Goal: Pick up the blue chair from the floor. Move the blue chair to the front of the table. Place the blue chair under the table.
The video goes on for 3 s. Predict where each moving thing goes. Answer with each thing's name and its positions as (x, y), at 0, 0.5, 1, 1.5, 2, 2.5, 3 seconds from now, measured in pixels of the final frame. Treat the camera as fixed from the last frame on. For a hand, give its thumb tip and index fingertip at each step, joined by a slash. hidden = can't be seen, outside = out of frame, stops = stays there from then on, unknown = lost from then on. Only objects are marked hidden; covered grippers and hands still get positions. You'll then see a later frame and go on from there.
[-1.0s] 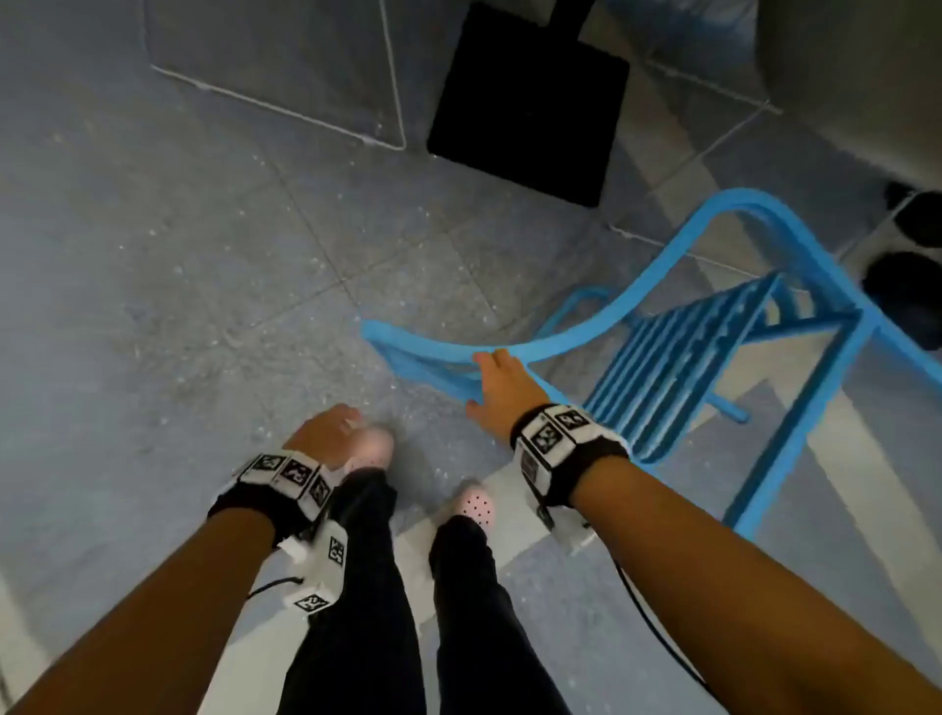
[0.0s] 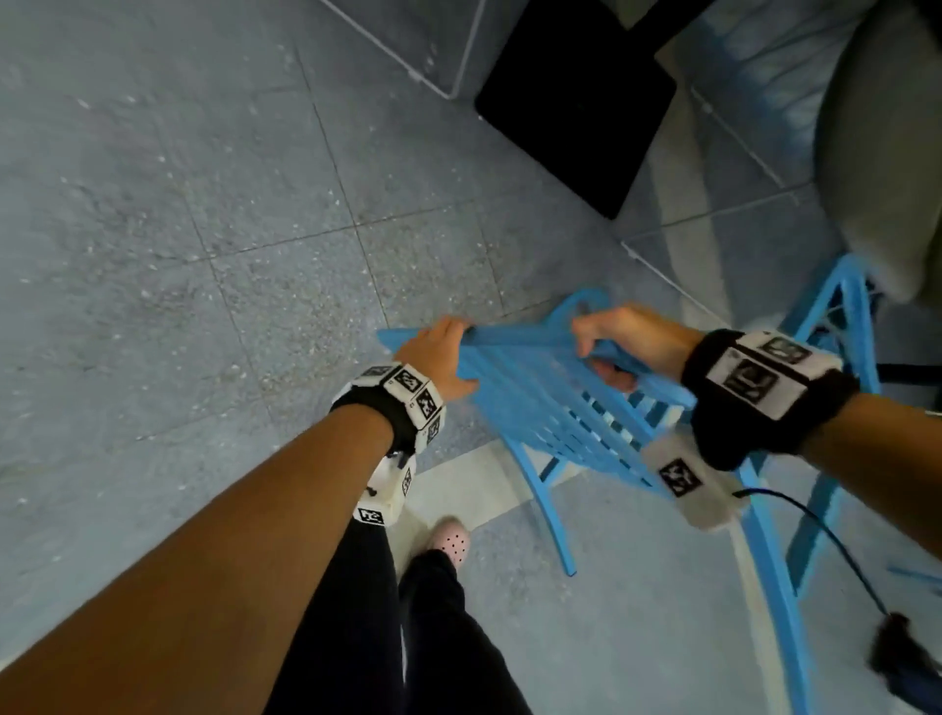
blue slatted chair: (633, 427) outside outside outside outside outside outside
left hand: (480, 383)/(466, 326) (642, 559)/(641, 556) outside outside outside outside outside
right hand: (566, 349)/(598, 366) outside outside outside outside outside outside

